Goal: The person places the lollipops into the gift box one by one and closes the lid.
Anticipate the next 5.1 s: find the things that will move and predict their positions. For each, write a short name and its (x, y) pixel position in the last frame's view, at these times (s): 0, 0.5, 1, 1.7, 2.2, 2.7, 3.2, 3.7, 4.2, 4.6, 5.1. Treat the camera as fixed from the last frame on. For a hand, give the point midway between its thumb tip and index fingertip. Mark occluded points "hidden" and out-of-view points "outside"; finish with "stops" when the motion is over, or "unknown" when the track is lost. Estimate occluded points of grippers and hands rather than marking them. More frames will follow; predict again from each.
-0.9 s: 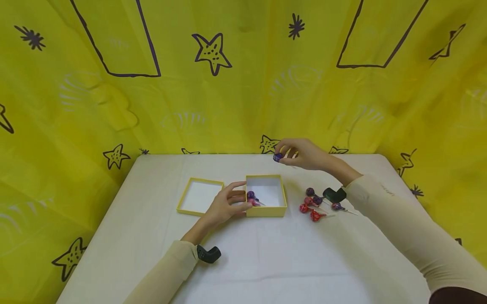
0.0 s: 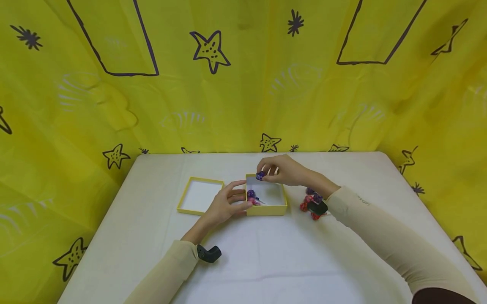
purple lollipop: (260, 176) (255, 185) stops
right hand: (264, 177) (258, 188) (256, 189) (254, 187) (253, 186) (255, 188) (266, 182) (289, 177) (307, 185) (317, 197) (320, 202)

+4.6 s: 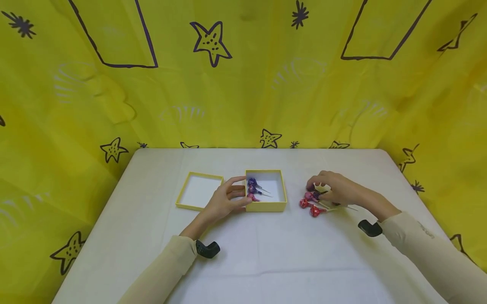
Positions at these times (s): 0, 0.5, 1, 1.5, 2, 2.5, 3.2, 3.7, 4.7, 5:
purple lollipop: (317, 195) (318, 196) (318, 196) (318, 195) (318, 190) (311, 177) (289, 167) (274, 166) (254, 190) (253, 195)
right hand: (317, 194) (320, 199) (320, 200) (320, 200) (320, 193) (314, 182) (292, 170) (277, 170) (258, 192) (256, 197)

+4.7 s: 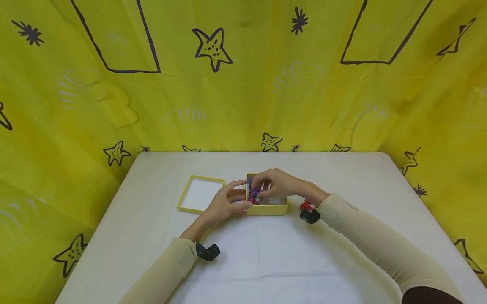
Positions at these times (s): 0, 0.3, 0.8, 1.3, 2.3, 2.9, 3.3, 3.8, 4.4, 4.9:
right hand: (259, 195) (257, 200) (257, 202) (256, 203) (260, 199) (272, 189) (282, 186) (302, 179) (313, 184) (314, 190)

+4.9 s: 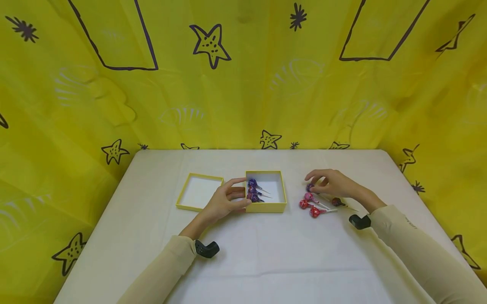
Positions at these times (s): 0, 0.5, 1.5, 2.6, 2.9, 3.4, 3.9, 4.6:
purple lollipop: (310, 187) (310, 187) (310, 187) (313, 183) (313, 181) (312, 179) (311, 174) (301, 163)
right hand: (313, 187) (313, 189) (313, 189) (316, 186) (315, 184) (315, 182) (315, 177) (304, 165)

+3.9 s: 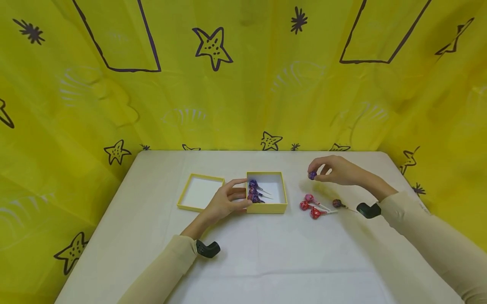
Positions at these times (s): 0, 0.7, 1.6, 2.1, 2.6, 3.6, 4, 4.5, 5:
purple lollipop: (312, 175) (301, 164) (274, 167) (263, 178) (256, 187) (254, 192) stops
right hand: (316, 178) (304, 166) (278, 169) (266, 180) (260, 188) (257, 192) (257, 193) (257, 192) (262, 189)

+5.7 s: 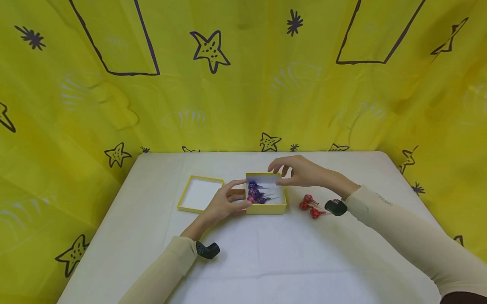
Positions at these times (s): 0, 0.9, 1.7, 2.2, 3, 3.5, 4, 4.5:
pink lollipop: (307, 198) (307, 198) (307, 198) (307, 197) (308, 197) (308, 197) (307, 197) (305, 188)
right hand: (277, 178) (300, 183) (306, 194) (309, 199) (310, 200) (310, 200) (310, 200) (309, 192)

